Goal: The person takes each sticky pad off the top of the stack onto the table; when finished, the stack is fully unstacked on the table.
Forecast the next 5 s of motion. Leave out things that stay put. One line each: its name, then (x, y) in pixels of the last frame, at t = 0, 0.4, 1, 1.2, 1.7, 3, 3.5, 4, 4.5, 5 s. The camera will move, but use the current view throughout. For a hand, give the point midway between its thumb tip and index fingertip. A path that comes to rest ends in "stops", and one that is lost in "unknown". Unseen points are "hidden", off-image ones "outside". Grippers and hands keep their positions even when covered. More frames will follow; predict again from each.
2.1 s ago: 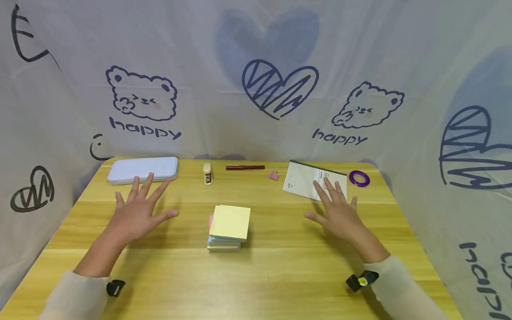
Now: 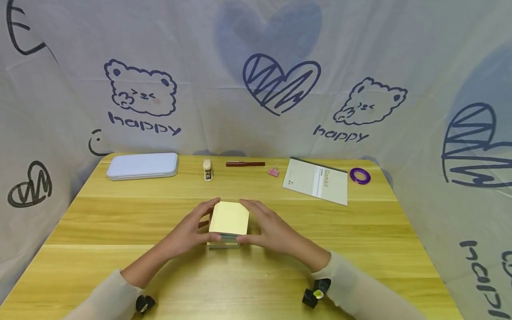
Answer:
yellow sticky pad: (230, 218) (229, 218) (241, 216) (250, 212) (269, 202) stops
right hand: (237, 216) (237, 215) (246, 212) (254, 209) (271, 199) (271, 198) (268, 195) (245, 208) (234, 217) (237, 213)

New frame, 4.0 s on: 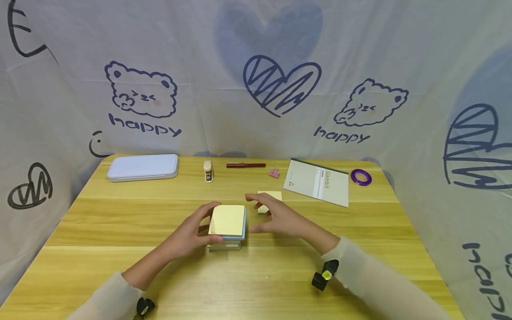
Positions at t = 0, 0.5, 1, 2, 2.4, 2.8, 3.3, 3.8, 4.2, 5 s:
yellow sticky pad with curled corner: (227, 220) (227, 221) (232, 218) (303, 210) stops
right hand: (245, 209) (234, 218) (237, 214) (304, 207) (305, 208) (304, 209) (300, 204) (265, 214) (245, 219) (234, 220)

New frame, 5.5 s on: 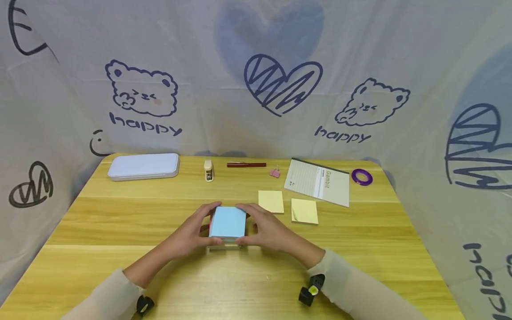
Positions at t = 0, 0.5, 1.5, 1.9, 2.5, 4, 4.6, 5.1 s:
blue sticky pad: (228, 222) (254, 222) (268, 234) stops
yellow sticky pad: hidden (228, 223) (228, 223) (228, 223) (228, 223) (252, 225) (300, 238) (309, 241)
right hand: (235, 219) (258, 217) (271, 229) (269, 227) (240, 218) (257, 221) (302, 232) (310, 235)

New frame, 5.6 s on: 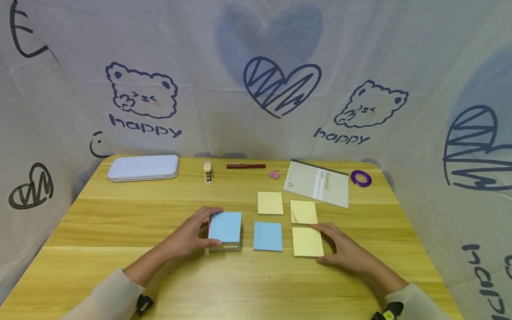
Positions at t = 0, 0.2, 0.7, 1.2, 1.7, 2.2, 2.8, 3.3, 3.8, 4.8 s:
blue sticky pad: (226, 228) (226, 228) (226, 228) (226, 228) (226, 228) (224, 227) (227, 226) (234, 225) (239, 223) (313, 219)
right hand: (307, 237) (307, 237) (309, 235) (284, 227) (242, 222) (232, 223) (235, 221) (240, 219) (246, 218) (317, 215)

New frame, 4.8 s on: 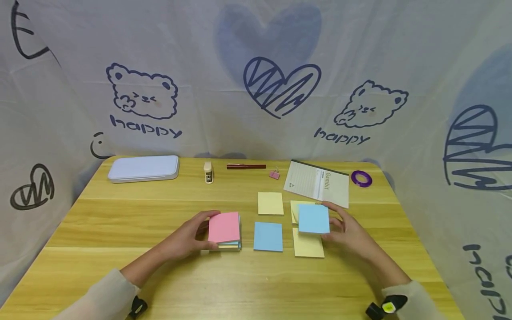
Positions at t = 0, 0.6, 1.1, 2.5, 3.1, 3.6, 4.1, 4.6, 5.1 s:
blue sticky pad: (314, 219) (339, 220) stops
pink sticky pad: (224, 228) (224, 228) (224, 228) (224, 228) (224, 228) (223, 229) (226, 227) (249, 230) (302, 237)
right hand: (317, 215) (340, 216) (342, 217) (258, 219) (232, 221) (230, 223) (233, 222) (255, 225) (303, 232)

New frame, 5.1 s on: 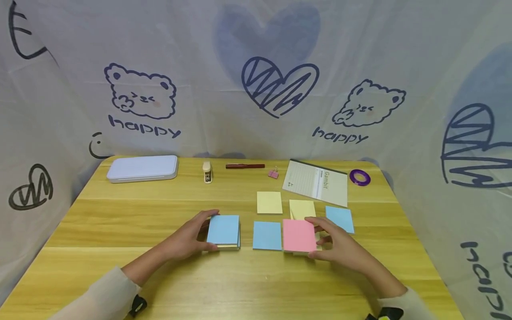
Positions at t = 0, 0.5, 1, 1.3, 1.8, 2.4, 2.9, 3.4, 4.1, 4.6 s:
pink sticky pad: (299, 236) (341, 247) stops
right hand: (301, 231) (341, 241) (344, 243) (344, 244) (346, 243) (324, 236) (283, 230) (248, 223) (228, 226) (235, 223)

